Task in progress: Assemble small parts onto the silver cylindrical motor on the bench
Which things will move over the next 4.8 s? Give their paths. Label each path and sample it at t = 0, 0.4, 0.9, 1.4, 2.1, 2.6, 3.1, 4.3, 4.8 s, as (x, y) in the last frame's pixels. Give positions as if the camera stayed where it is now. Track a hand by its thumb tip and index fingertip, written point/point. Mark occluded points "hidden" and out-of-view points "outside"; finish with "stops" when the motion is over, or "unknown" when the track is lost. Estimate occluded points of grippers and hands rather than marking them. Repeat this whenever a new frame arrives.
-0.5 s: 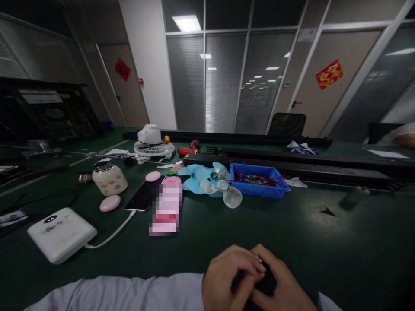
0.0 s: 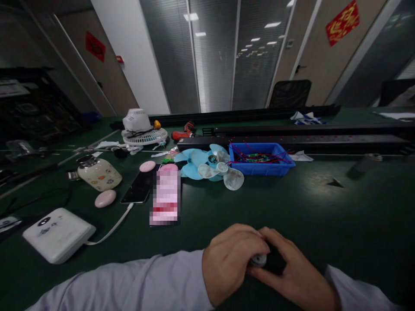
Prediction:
silver cylindrical motor: (259, 259) (258, 251) (257, 243) (257, 234) (259, 235) (260, 236) (260, 236) (261, 238) (261, 233)
left hand: (258, 252)/(273, 255) (261, 258)/(274, 257) (269, 244)/(271, 238) (264, 233)/(255, 213) (266, 229)/(249, 213) (266, 232)/(249, 219) (263, 233)/(266, 221) (274, 241)/(261, 221) (261, 233)/(264, 212)
right hand: (247, 266)/(250, 251) (249, 256)/(251, 248) (253, 253)/(254, 252) (251, 246)/(248, 229) (251, 245)/(250, 231) (251, 246)/(256, 235) (251, 248)/(256, 234) (252, 253)/(262, 239) (253, 246)/(260, 234)

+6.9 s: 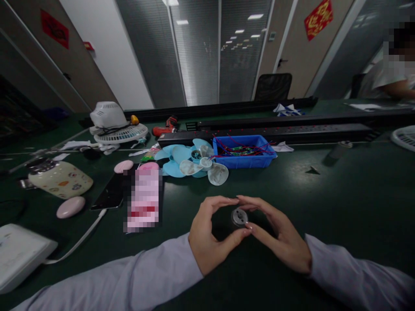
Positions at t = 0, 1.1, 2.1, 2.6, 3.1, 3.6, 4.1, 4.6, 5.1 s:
left hand: (244, 229)/(233, 203) (243, 231)/(229, 207) (245, 234)/(228, 208) (244, 233)/(228, 208) (244, 235)/(229, 208) (245, 235)/(230, 209) (246, 235)/(232, 209) (246, 235)/(241, 212) (246, 234)/(241, 215)
right hand: (247, 224)/(239, 199) (245, 228)/(242, 207) (238, 215)/(247, 213) (236, 216)/(235, 208) (241, 218)/(246, 213) (238, 218)/(244, 216) (233, 218)/(250, 211) (236, 213)/(233, 211) (239, 221)/(235, 218)

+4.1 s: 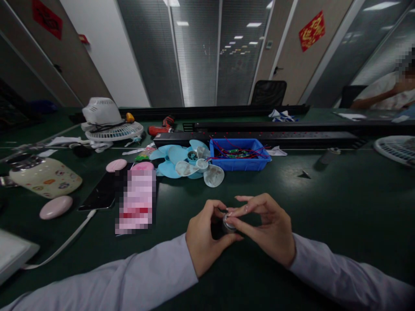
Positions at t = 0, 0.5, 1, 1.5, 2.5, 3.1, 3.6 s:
left hand: (240, 237)/(227, 211) (241, 238)/(236, 214) stops
right hand: (228, 221)/(245, 214) (231, 216)/(228, 214) (234, 223)/(230, 220) (229, 222)/(231, 222) (228, 223)/(227, 218) (233, 222)/(231, 219) (229, 221)/(228, 220)

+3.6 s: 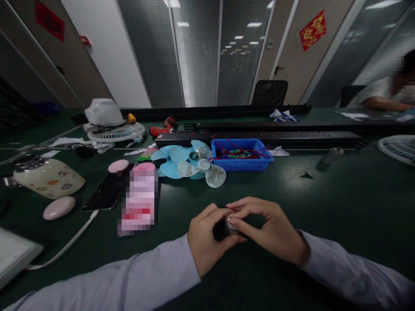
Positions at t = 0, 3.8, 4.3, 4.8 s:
silver cylindrical motor: (231, 225) (240, 225) (236, 224) (237, 223)
right hand: (232, 222)/(231, 221) (241, 220)/(238, 221) (238, 222)/(237, 220) (239, 225)/(244, 214)

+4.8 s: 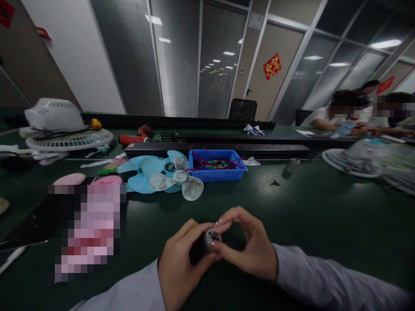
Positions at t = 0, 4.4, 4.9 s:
right hand: (215, 242)/(219, 229) (259, 253)/(257, 250) (217, 236)/(214, 236)

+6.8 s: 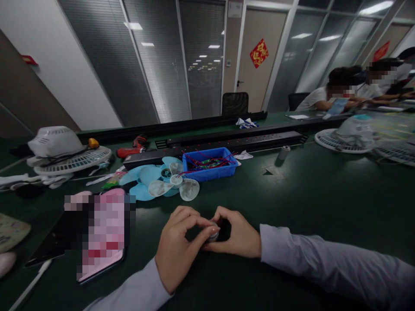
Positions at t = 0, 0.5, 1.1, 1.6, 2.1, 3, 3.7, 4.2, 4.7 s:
silver cylindrical motor: (212, 234) (213, 233) (218, 227) stops
left hand: (213, 227)/(213, 228) (210, 223)/(217, 225) (187, 265)/(188, 255) (210, 220)/(215, 219) (218, 222)/(224, 220) (219, 221)/(212, 211) (218, 222)/(213, 213) (208, 215)/(198, 219) (185, 260)/(181, 244)
right hand: (205, 251)/(213, 229) (207, 250)/(215, 230) (215, 240)/(217, 224) (216, 240)/(219, 226) (216, 240)/(220, 226) (216, 240)/(219, 226) (214, 243)/(220, 227) stops

